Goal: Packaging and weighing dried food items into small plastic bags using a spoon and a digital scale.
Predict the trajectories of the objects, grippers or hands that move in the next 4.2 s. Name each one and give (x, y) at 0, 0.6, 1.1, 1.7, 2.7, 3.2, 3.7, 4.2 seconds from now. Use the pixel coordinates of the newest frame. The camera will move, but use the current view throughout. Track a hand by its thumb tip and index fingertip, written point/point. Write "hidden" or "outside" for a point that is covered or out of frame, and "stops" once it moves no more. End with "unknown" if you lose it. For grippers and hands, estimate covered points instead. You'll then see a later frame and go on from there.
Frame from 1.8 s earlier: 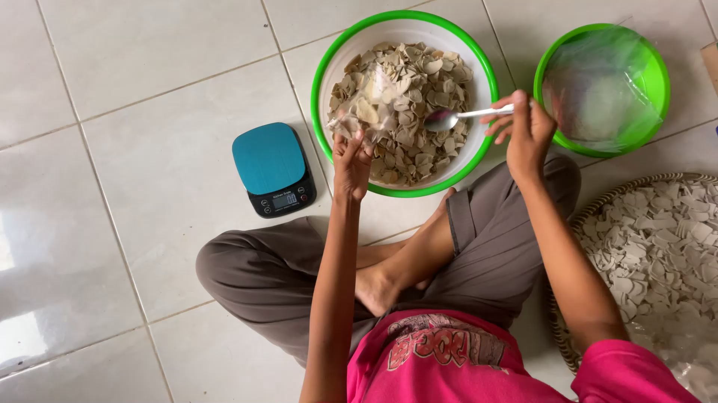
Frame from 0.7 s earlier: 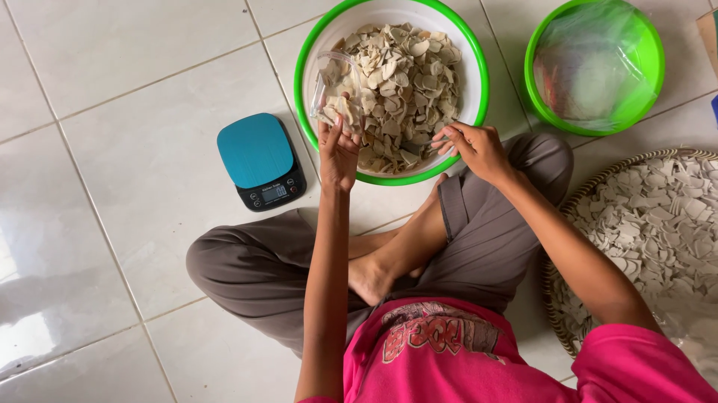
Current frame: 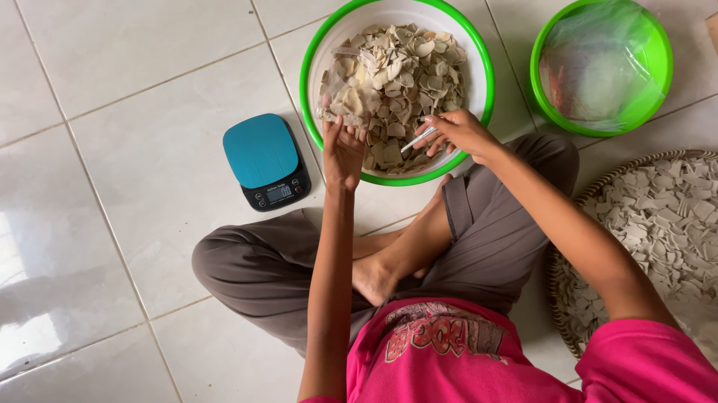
metal spoon: (413, 143) (409, 44) (396, 50) (418, 132) (417, 145) (417, 149) (412, 143) (414, 117)
left hand: (339, 115)/(332, 95) (328, 119)/(330, 95) (345, 118)/(334, 98) (349, 112)/(341, 132) (335, 113)/(346, 100) (335, 113)/(348, 101) (332, 112)/(344, 102) (325, 112)/(340, 99)
right hand: (427, 117)/(417, 133) outside/(436, 21) (442, 42)/(422, 45) (429, 129)/(421, 127) (427, 131)/(423, 144) (420, 133)/(417, 147) (425, 117)/(416, 134) (439, 82)/(426, 103)

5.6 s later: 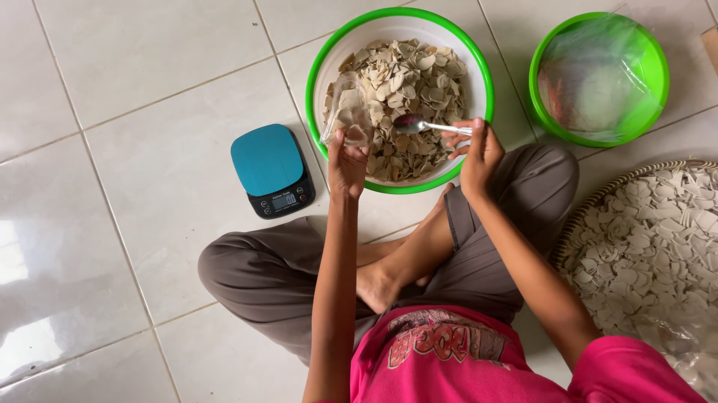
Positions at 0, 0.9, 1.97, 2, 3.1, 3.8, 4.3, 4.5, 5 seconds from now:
metal spoon: (432, 127) (420, 145) (408, 150) (408, 150) (407, 150) (400, 157) (425, 101) (421, 73) (393, 96)
small clear plastic bag: (350, 114) (280, 130) (265, 155) (264, 155) (268, 155) (257, 150) (342, 132) (361, 130) (362, 125)
left hand: (340, 126)/(345, 126) (277, 137)/(277, 125) (254, 159)/(241, 155) (252, 159)/(239, 154) (252, 164)/(249, 165) (236, 164)/(239, 159) (317, 144)/(315, 119) (378, 140)/(350, 129) (387, 139)/(345, 113)
right hand: (480, 121)/(455, 126) (456, 133)/(440, 143) (441, 132)/(428, 143) (440, 132)/(428, 143) (441, 132)/(427, 144) (428, 133)/(415, 146) (469, 67)/(452, 82) (471, 31)/(447, 56) (433, 77)/(417, 86)

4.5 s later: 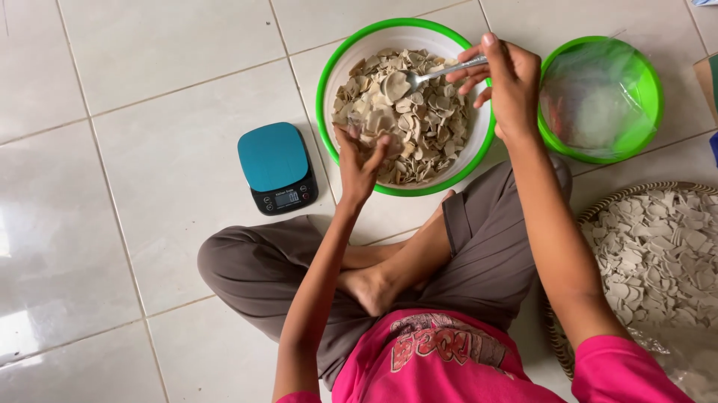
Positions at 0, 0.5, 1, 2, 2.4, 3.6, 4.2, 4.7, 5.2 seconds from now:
metal spoon: (435, 74) (407, 93) (427, 125) (420, 147) (414, 149) (417, 137) (348, 103) (317, 116) (402, 127)
small clear plastic bag: (371, 128) (373, 122) (285, 128) (277, 151) (277, 151) (277, 154) (301, 140) (293, 141) (261, 157)
left hand: (388, 138)/(361, 126) (397, 137)/(357, 110) (290, 130)/(269, 122) (258, 151)/(245, 144) (251, 155)/(249, 151) (256, 158)/(255, 159) (282, 153)/(287, 152) (270, 152)/(275, 150) (240, 165)/(243, 164)
right hand: (486, 36)/(461, 60) (448, 76)/(430, 85) (470, 110)/(450, 121) (456, 123)/(441, 140) (439, 128)/(426, 145) (453, 113)/(436, 129) (390, 73)/(375, 87) (340, 112)/(331, 114) (436, 114)/(422, 126)

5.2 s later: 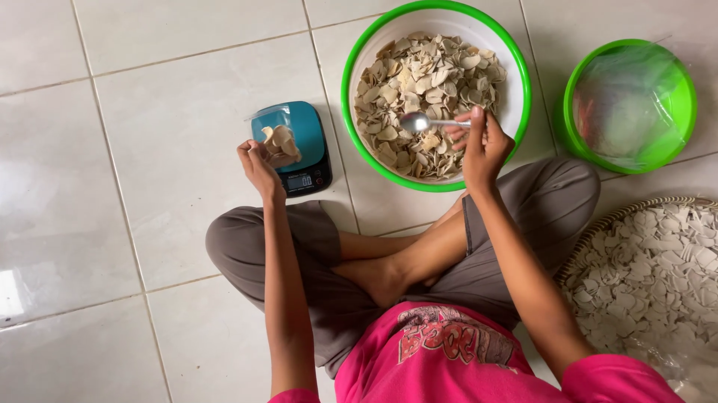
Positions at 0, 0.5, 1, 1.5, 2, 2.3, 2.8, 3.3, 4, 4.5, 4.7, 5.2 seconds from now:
metal spoon: (438, 122) (439, 143) (435, 138) (435, 137) (432, 141) (432, 141) (432, 135) (438, 131) (703, 123) (660, 155) (695, 154) hidden
small clear plastic bag: (277, 138) (288, 143) (285, 141) (285, 141) (289, 142) (282, 122) (305, 54) stops
small clear plastic bag: hidden hidden hidden hidden hidden hidden hidden hidden hidden (631, 113) (628, 100) (512, 159)
left hand: (254, 144)/(257, 144) (265, 148)/(263, 149) (253, 153)/(250, 147) (254, 153)/(252, 147) (269, 137)/(268, 136) (258, 115)/(260, 112) (283, 39)/(285, 38) (282, 52)/(281, 51) (342, 181)/(337, 166) (349, 195)/(348, 173) (353, 193)/(359, 180) (533, 151)/(526, 147)
right hand: (478, 111)/(459, 122) (475, 126)/(458, 143) (475, 127)/(454, 139) (476, 129)/(454, 140) (469, 132)/(450, 142) (464, 134)/(446, 146) (465, 129)/(448, 139) (471, 127)/(453, 137) outside (605, 118)/(608, 126) (654, 94)/(651, 102) (539, 152)/(510, 160)

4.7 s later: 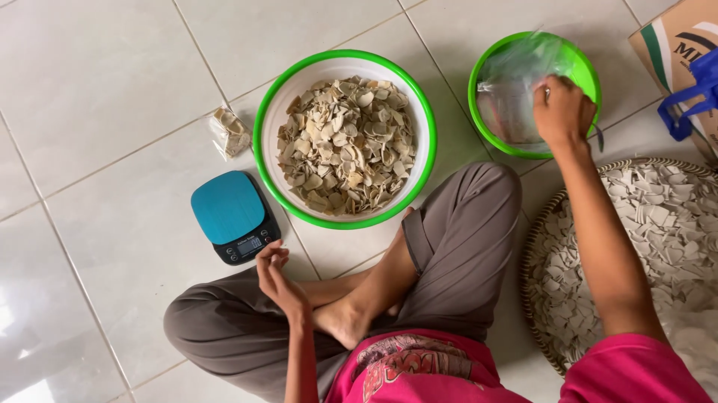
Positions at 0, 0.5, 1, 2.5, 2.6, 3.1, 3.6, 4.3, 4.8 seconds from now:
metal spoon: (597, 131) hidden hidden (334, 268) (335, 267) (378, 221) (376, 176) (380, 185) (361, 201)
small clear plastic bag: (522, 95) (370, 209) (316, 216) (306, 251) (310, 241) (305, 180) (306, 183) (307, 175) (310, 173)
left hand: (274, 259)/(279, 244) (378, 202)/(375, 198) (317, 238)/(319, 228) (260, 269)/(290, 236) (261, 259)/(291, 234) (269, 177)/(278, 190) (268, 178)/(282, 183) (266, 177)/(289, 171) (265, 179)/(289, 177)
right hand: (541, 86)/(543, 92) (392, 197)/(380, 205) (364, 186)/(343, 184) (312, 281)/(286, 257) (314, 277)/(286, 260) (359, 181)/(335, 174) (375, 173)/(386, 184) (365, 176)/(370, 193) (354, 196)/(366, 207)

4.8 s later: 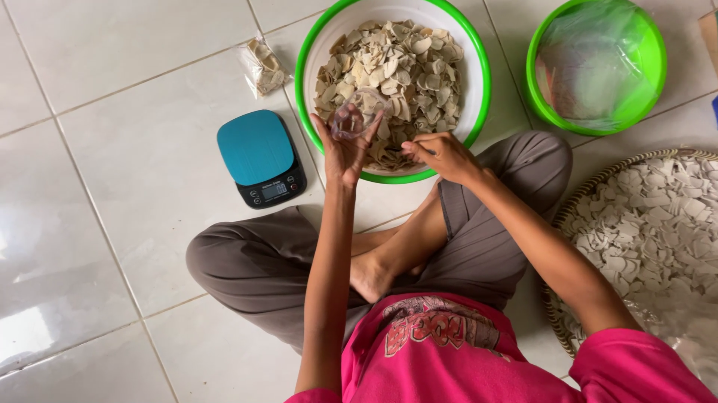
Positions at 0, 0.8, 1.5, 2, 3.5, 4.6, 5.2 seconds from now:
metal spoon: (411, 151) (410, 138) (443, 102) (385, 88) (414, 137) (393, 79) (439, 131)
small clear plastic bag: (359, 115) (360, 115) (360, 113) (361, 114) (360, 110) (359, 107) (352, 96)
left hand: (312, 115)/(337, 117) (314, 114)/(335, 119) (310, 119)/(334, 119) (317, 114)/(344, 104) (314, 112)/(333, 116) (343, 123)/(336, 105) (345, 119)/(332, 102)
right hand: (405, 145)/(413, 159) (408, 115)/(399, 141) (446, 69)/(436, 99) (393, 69)/(385, 82) (408, 112)/(401, 144) (408, 59)/(390, 74) (457, 94)/(438, 131)

